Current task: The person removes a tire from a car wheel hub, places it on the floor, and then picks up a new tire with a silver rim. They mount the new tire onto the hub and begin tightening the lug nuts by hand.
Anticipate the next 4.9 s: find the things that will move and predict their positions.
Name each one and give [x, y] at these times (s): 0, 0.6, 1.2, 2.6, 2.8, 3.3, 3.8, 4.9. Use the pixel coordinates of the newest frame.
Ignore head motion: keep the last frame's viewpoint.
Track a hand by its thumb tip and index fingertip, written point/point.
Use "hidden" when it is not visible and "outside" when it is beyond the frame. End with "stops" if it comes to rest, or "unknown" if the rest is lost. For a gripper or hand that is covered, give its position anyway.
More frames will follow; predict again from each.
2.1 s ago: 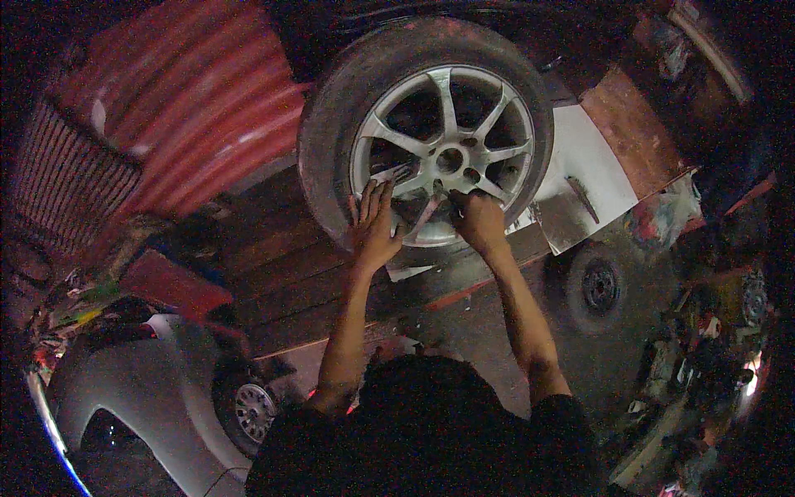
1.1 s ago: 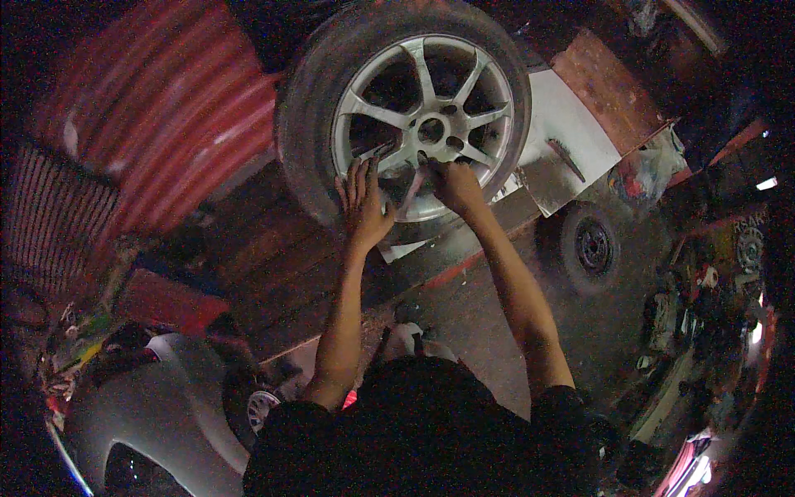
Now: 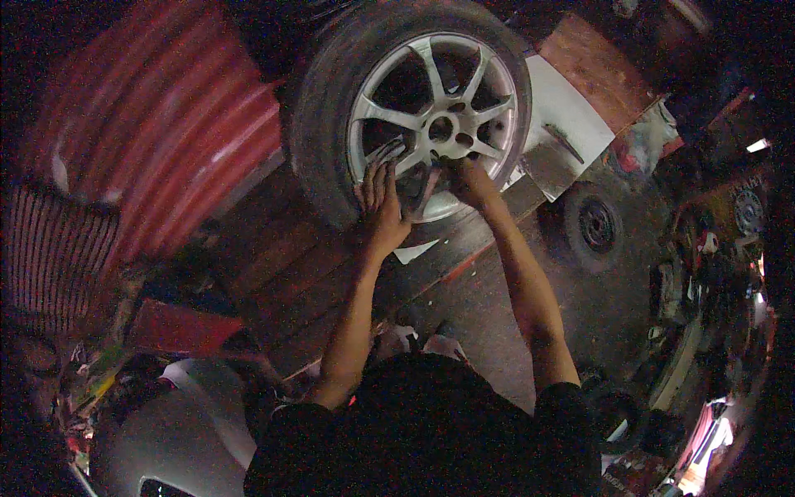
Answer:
small dark lug nut socket: [443, 164] [445, 168] [445, 169] [448, 141] [443, 144] [443, 167] stops
right hand: [448, 175]/[444, 166] [458, 184]/[446, 167] [454, 175]/[443, 163] [454, 161]/[443, 148] [451, 154]/[442, 145] [452, 176]/[440, 166] [450, 180]/[440, 167] [446, 171]/[435, 163]

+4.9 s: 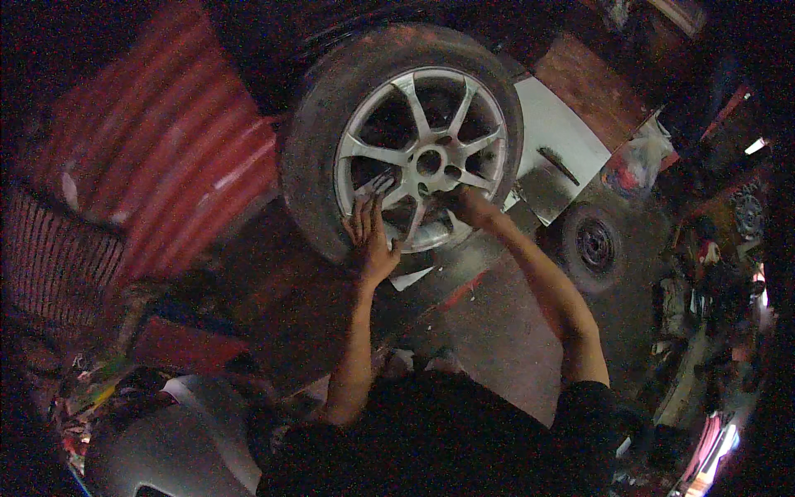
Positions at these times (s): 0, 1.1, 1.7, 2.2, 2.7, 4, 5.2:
small dark lug nut socket: [436, 195] [466, 193] [468, 218] [476, 215] [460, 203] [418, 191] [444, 197]
right hand: [439, 202]/[430, 194] [471, 208]/[458, 195] [471, 234]/[461, 209] [472, 233]/[469, 209] [471, 228]/[466, 205] [428, 206]/[418, 185] [448, 212]/[434, 188]

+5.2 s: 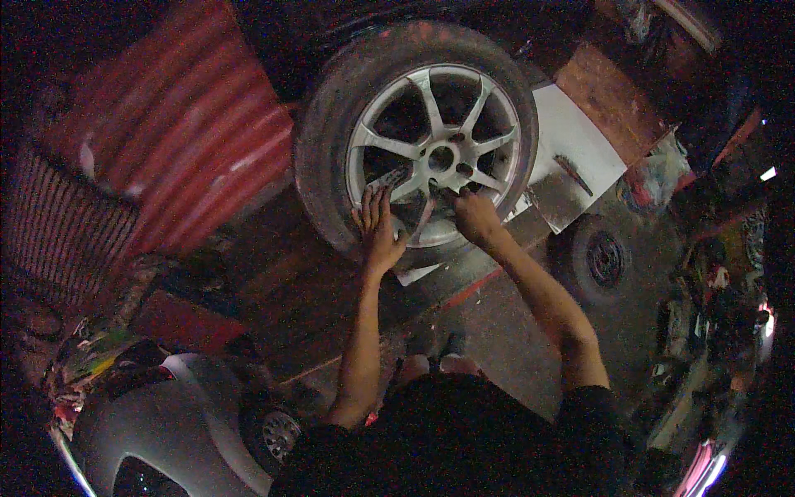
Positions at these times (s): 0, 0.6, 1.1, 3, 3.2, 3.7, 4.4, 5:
small dark lug nut socket: [452, 194] [435, 191] [448, 194] [437, 191] [439, 187] [438, 191] [418, 202] [411, 202]
left hand: [401, 230]/[385, 188] [401, 230]/[385, 189] [399, 227]/[384, 187] [402, 228]/[386, 188] [402, 225]/[385, 184] [402, 222]/[386, 184] [420, 210]/[420, 211] [420, 211]/[405, 210]
right hand: [455, 209]/[442, 185] [440, 204]/[431, 192] [460, 210]/[449, 187] [448, 203]/[443, 191] [440, 194]/[436, 192] [444, 203]/[445, 172] [500, 180]/[489, 182] [495, 208]/[491, 210]

